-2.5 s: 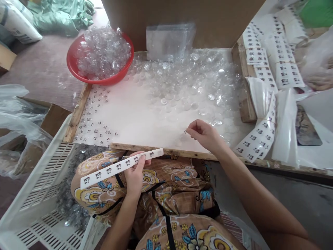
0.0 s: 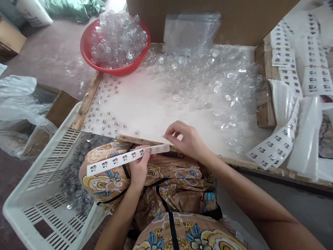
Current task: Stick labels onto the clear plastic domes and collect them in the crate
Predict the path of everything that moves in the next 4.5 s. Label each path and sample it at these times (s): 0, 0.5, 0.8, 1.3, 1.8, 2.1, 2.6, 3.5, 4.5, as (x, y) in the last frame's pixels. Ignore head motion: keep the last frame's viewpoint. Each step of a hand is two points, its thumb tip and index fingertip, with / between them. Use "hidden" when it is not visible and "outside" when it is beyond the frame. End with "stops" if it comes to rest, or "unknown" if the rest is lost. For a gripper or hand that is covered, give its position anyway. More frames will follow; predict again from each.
white label strip: (128, 158) (130, 158) (131, 157) (132, 153) (135, 152) (136, 152) (139, 151) (144, 150) (144, 149)
clear plastic dome: hidden (159, 129) (153, 126) stops
clear plastic dome: hidden hidden hidden hidden (168, 122) (165, 123) (157, 121) stops
left hand: (149, 149)/(148, 148) (152, 151)/(150, 149) (151, 150)/(150, 148) (142, 148)/(149, 146) (143, 148)/(151, 146) (143, 148)/(151, 146) (144, 149)/(147, 141) (143, 146)/(148, 143) (142, 146)/(149, 144)
right hand: (166, 135)/(166, 137) (161, 127)/(161, 128) (155, 126)/(150, 124) (154, 147)/(152, 149) (170, 118)/(171, 119) (167, 120)/(165, 122) (148, 147)/(146, 147) (154, 150)/(152, 151) (178, 126)/(179, 127)

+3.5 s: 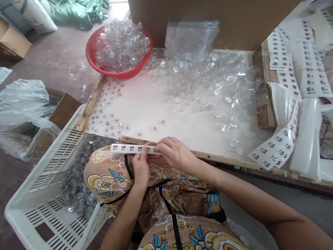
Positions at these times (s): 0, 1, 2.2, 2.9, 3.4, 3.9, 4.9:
white label strip: (148, 150) (147, 150) (152, 151) (155, 152) (153, 151) (161, 153) (162, 154)
clear plastic dome: hidden (177, 127) (162, 127) stops
clear plastic dome: hidden hidden hidden (184, 142) (173, 139) (161, 136) (161, 136)
right hand: (158, 151)/(155, 151) (181, 127)/(181, 128) (169, 141)/(171, 144) (187, 140)/(187, 140) (152, 149)/(151, 148) (162, 149)/(163, 152) (172, 127)/(169, 122)

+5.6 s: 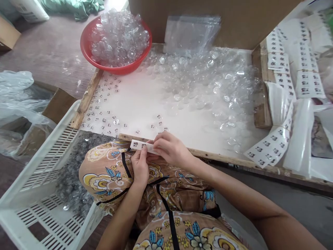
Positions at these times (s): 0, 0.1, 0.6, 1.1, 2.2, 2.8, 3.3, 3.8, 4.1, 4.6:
white label strip: (162, 151) (165, 152) (165, 153) (165, 154) (171, 155) stops
clear plastic dome: hidden hidden (172, 113) (168, 121) (165, 119) stops
right hand: (155, 147)/(155, 149) (163, 129)/(165, 131) (175, 112)/(176, 112) (172, 119)/(168, 111) (215, 124)/(217, 126) (206, 127)/(204, 128) (170, 110)/(165, 108) (183, 121)/(179, 116) (182, 122)/(178, 116) (182, 125)/(181, 122)

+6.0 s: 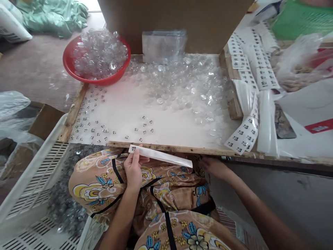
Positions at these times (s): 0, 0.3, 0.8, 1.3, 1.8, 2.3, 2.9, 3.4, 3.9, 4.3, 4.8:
white label strip: (160, 156) (160, 159) (146, 152) (163, 161) (162, 161) stops
left hand: (139, 150)/(142, 147) (142, 152)/(146, 155) (149, 154)/(148, 153) stops
right hand: (201, 168)/(203, 172) (168, 166)/(168, 168) (144, 149)/(143, 152) (169, 111)/(171, 108) (150, 104)/(150, 104) (148, 110)/(146, 110) (141, 111)/(139, 112) (141, 111)/(140, 112) (136, 114)/(135, 114) (126, 128)/(125, 129) (127, 130)/(126, 131)

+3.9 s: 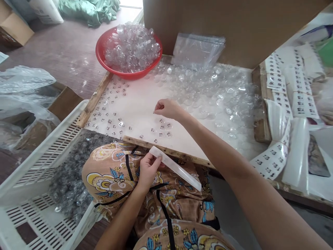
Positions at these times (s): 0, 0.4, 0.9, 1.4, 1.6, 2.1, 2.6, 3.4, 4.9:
white label strip: (176, 167) (175, 168) (175, 168) (175, 168) (175, 168) (176, 168) (160, 196) (125, 166) (134, 143)
left hand: (164, 157)/(162, 157) (163, 157)/(162, 156) (162, 156)/(161, 157) (163, 157)/(161, 157) (163, 157)/(161, 157) (163, 157)/(161, 156) (154, 161)/(156, 159) (150, 151)/(150, 147) (155, 136)/(158, 137)
right hand: (156, 114)/(156, 114) (144, 125)/(142, 126) (144, 127)/(142, 128) (142, 123)/(138, 119) (155, 111)/(152, 107) (171, 111)/(171, 108) (160, 140)/(151, 139) (160, 147)/(160, 147) (174, 113)/(175, 114)

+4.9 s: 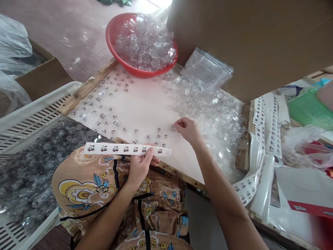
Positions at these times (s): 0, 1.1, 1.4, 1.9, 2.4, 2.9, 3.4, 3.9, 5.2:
clear plastic dome: hidden hidden hidden hidden hidden hidden hidden (173, 139) (159, 124)
left hand: (155, 148)/(155, 147) (156, 150)/(156, 149) (156, 150)/(156, 149) (157, 151)/(156, 149) (157, 150)/(156, 149) (157, 151)/(157, 156) (157, 151)/(157, 160) stops
right hand: (175, 125)/(176, 127) (182, 124)/(179, 119) (177, 133)/(178, 129) (187, 143)/(190, 140) (181, 140)/(182, 133) (176, 153)/(176, 145) (178, 145)/(177, 146) (174, 138)/(175, 140) (159, 152)/(159, 151)

